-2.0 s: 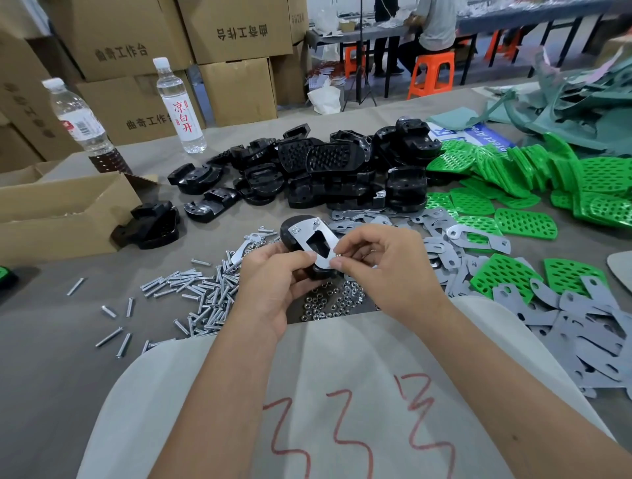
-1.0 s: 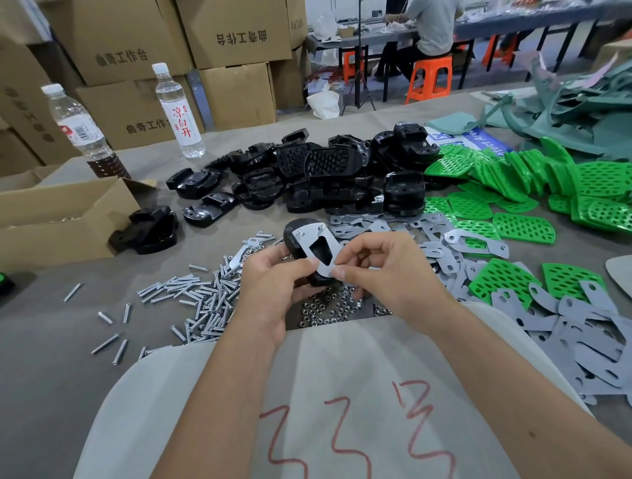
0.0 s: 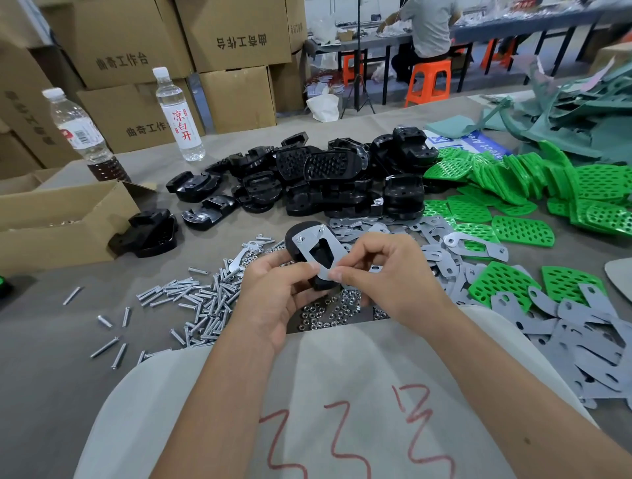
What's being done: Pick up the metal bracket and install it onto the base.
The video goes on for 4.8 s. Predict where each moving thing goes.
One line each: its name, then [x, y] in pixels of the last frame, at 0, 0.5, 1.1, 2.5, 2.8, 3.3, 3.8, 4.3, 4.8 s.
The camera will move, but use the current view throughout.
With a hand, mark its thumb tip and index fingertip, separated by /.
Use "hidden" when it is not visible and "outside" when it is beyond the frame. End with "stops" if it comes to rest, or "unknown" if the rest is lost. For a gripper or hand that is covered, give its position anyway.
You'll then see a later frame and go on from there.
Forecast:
black base with metal bracket and green grid: [316, 252] [311, 250] [315, 249] [309, 248] [300, 245] [305, 245] stops
left hand: [317, 270]/[317, 253] [314, 267]/[316, 252] [318, 266]/[317, 253] [334, 274]/[321, 252] [330, 270]/[313, 252] [337, 271]/[312, 253] [339, 268]/[311, 249] [337, 273]/[308, 251] [341, 269]/[310, 246]
right hand: [329, 273]/[343, 275] [336, 264]/[331, 261] [335, 260]/[344, 265] [337, 260]/[333, 259] [336, 255]/[334, 254] [336, 257]/[334, 261] stops

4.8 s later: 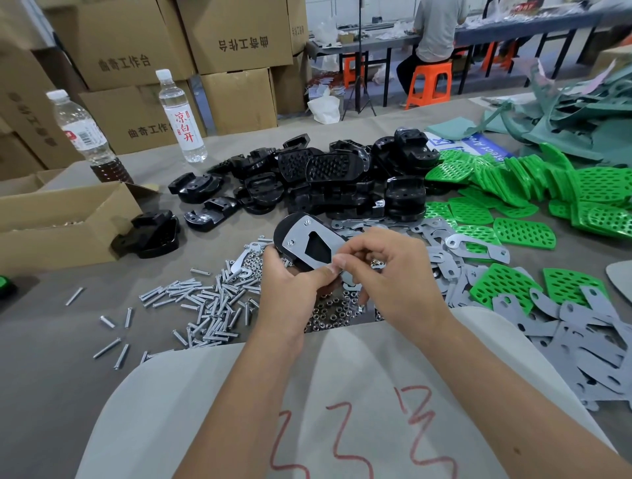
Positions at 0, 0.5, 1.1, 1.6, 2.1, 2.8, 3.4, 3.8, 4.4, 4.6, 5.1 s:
black base with metal bracket and green grid: [312, 246] [314, 248] [316, 247] [314, 246] [310, 244] [312, 243] [298, 244] [306, 246] [310, 243] [313, 241] [289, 246]
left hand: [343, 271]/[312, 248] [333, 270]/[316, 247] [343, 273]/[317, 249] [340, 267]/[318, 245] [330, 263]/[316, 244] [330, 258]/[316, 243] [322, 259]/[295, 247] [325, 253]/[308, 244] [326, 249]/[308, 249] [332, 251]/[308, 251] [282, 230]/[276, 244]
right hand: [339, 259]/[337, 262] [342, 264]/[342, 258] [338, 266]/[348, 266] [341, 260]/[340, 255] [342, 254]/[334, 246] [341, 251]/[334, 240] [358, 235]/[378, 265] [337, 260]/[348, 270] [340, 253]/[353, 269] [356, 256]/[362, 265] [305, 275]/[296, 248]

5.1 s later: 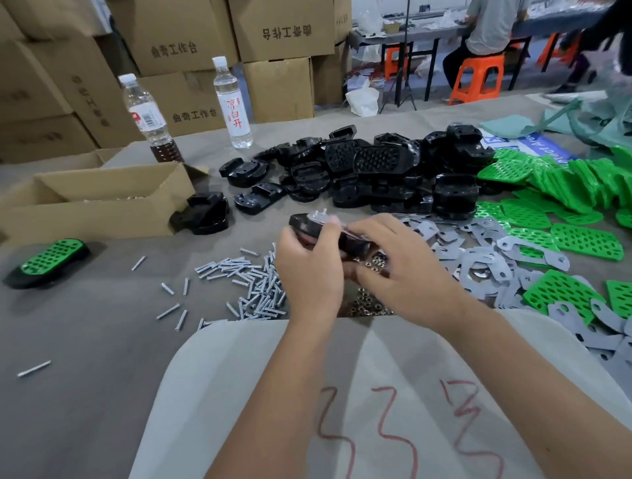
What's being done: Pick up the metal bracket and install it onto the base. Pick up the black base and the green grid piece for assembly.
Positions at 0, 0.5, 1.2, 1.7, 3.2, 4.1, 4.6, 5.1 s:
black base with metal bracket and green grid: [331, 235] [126, 257] [102, 259] stops
black plastic base: [202, 210] [202, 210] [202, 210] [215, 213] [409, 266] [465, 235] [452, 236] [473, 243]
left hand: [334, 218]/[325, 231] [90, 260]/[85, 266] [175, 242]/[171, 234] [228, 231]/[199, 211] [373, 213]/[393, 249] [470, 215]/[447, 226] [474, 233]/[453, 225] [485, 215]/[469, 231]
right hand: [351, 263]/[343, 236] [103, 264]/[118, 290] [226, 226]/[234, 220] [246, 213]/[252, 213] [423, 209]/[436, 253] [487, 229]/[544, 241] [528, 231]/[533, 235] [546, 303]/[587, 281]

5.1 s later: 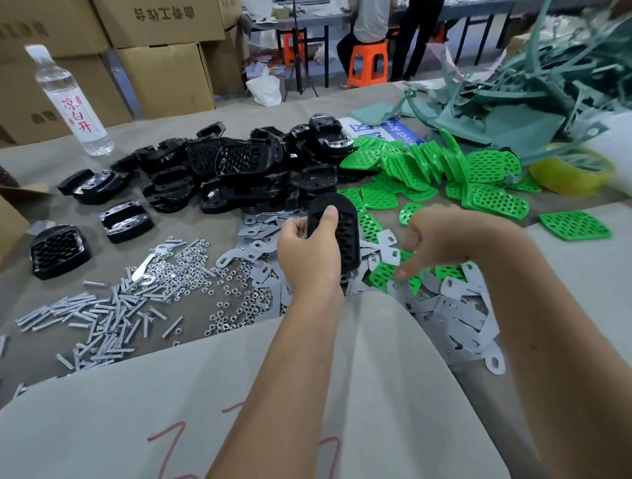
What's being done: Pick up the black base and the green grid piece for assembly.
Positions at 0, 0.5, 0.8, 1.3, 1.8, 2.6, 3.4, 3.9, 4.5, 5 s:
black plastic base: [334, 233] [312, 239] [230, 256] [219, 262] [213, 253] [229, 252] [222, 256] [230, 250] [224, 251] [216, 252]
green grid piece: [394, 274] [401, 165] [252, 221] [239, 232] [247, 229] [235, 249] [232, 254] [237, 249] [230, 249] [223, 251]
left hand: [333, 207]/[324, 224] [287, 211]/[289, 228] [217, 249]/[225, 250] [207, 262]/[218, 255] [202, 263]/[205, 240] [194, 251]/[210, 243] [218, 248]/[210, 248] [220, 247]/[220, 242] [208, 247]/[223, 239] [203, 241]/[212, 238]
right hand: [391, 279]/[422, 253] [415, 144]/[415, 160] [265, 216]/[261, 219] [251, 227]/[249, 229] [260, 227]/[264, 212] [239, 250]/[244, 221] [232, 251]/[268, 239] [250, 233]/[241, 237] [247, 237]/[234, 234] [239, 244]/[226, 235]

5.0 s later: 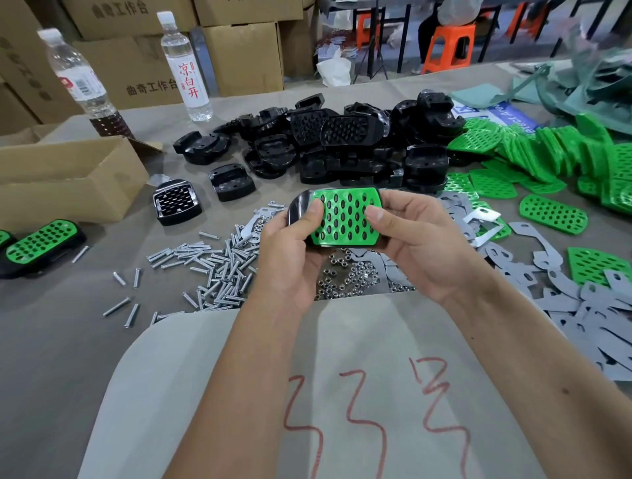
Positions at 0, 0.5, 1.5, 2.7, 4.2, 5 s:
black plastic base: [336, 217] [335, 220] [354, 248] [342, 229] [333, 227] [339, 227]
green grid piece: [346, 216] [343, 220] [357, 243] [341, 218] [339, 228] hidden
left hand: [323, 205]/[327, 204] [320, 205]/[317, 200] [338, 199]/[344, 230] [325, 202]/[331, 210] [325, 201]/[334, 202] [338, 232]/[337, 215]
right hand: [366, 211]/[346, 201] [367, 222]/[356, 196] [361, 216]/[344, 218] [356, 234]/[344, 213] [375, 203]/[354, 210] [438, 201]/[440, 198]

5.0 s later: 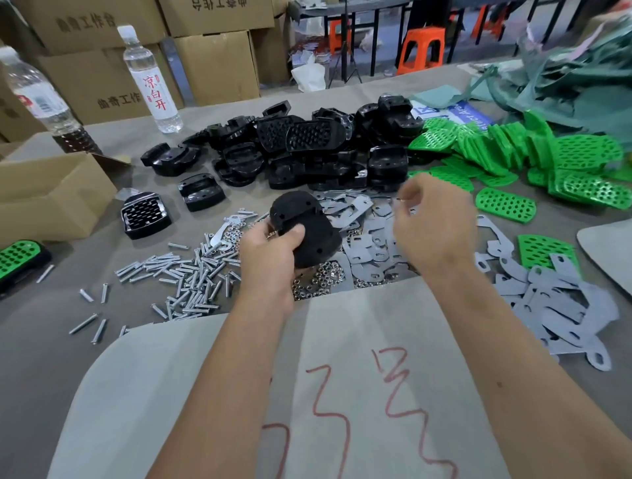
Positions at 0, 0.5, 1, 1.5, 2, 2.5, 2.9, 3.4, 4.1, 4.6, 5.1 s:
black plastic base: [304, 229] [305, 227] [300, 230] [298, 231] [298, 231] [269, 221] [169, 220] [169, 219] [290, 228] [298, 220] [306, 221]
green grid piece: hidden hidden hidden hidden hidden hidden hidden hidden [291, 236] [300, 230] [307, 233]
flat metal bracket: hidden [396, 190] [373, 217] [349, 209] [326, 228] hidden hidden hidden hidden hidden hidden
left hand: [305, 234]/[301, 218] [304, 233]/[303, 215] [299, 227]/[298, 215] [298, 228]/[298, 216] [300, 231]/[300, 218] [268, 217]/[265, 214] [171, 215]/[161, 196] [148, 205]/[164, 199] [299, 222]/[286, 200] [309, 225]/[299, 198] [318, 225]/[306, 202]
right hand: [396, 199]/[399, 196] [413, 171]/[419, 165] [373, 173]/[381, 197] [352, 209]/[345, 200] [328, 226]/[331, 197] [353, 212]/[355, 180] [242, 287]/[242, 271] [253, 264]/[254, 261] [322, 218]/[316, 214] [328, 215]/[326, 222] [325, 208]/[332, 219]

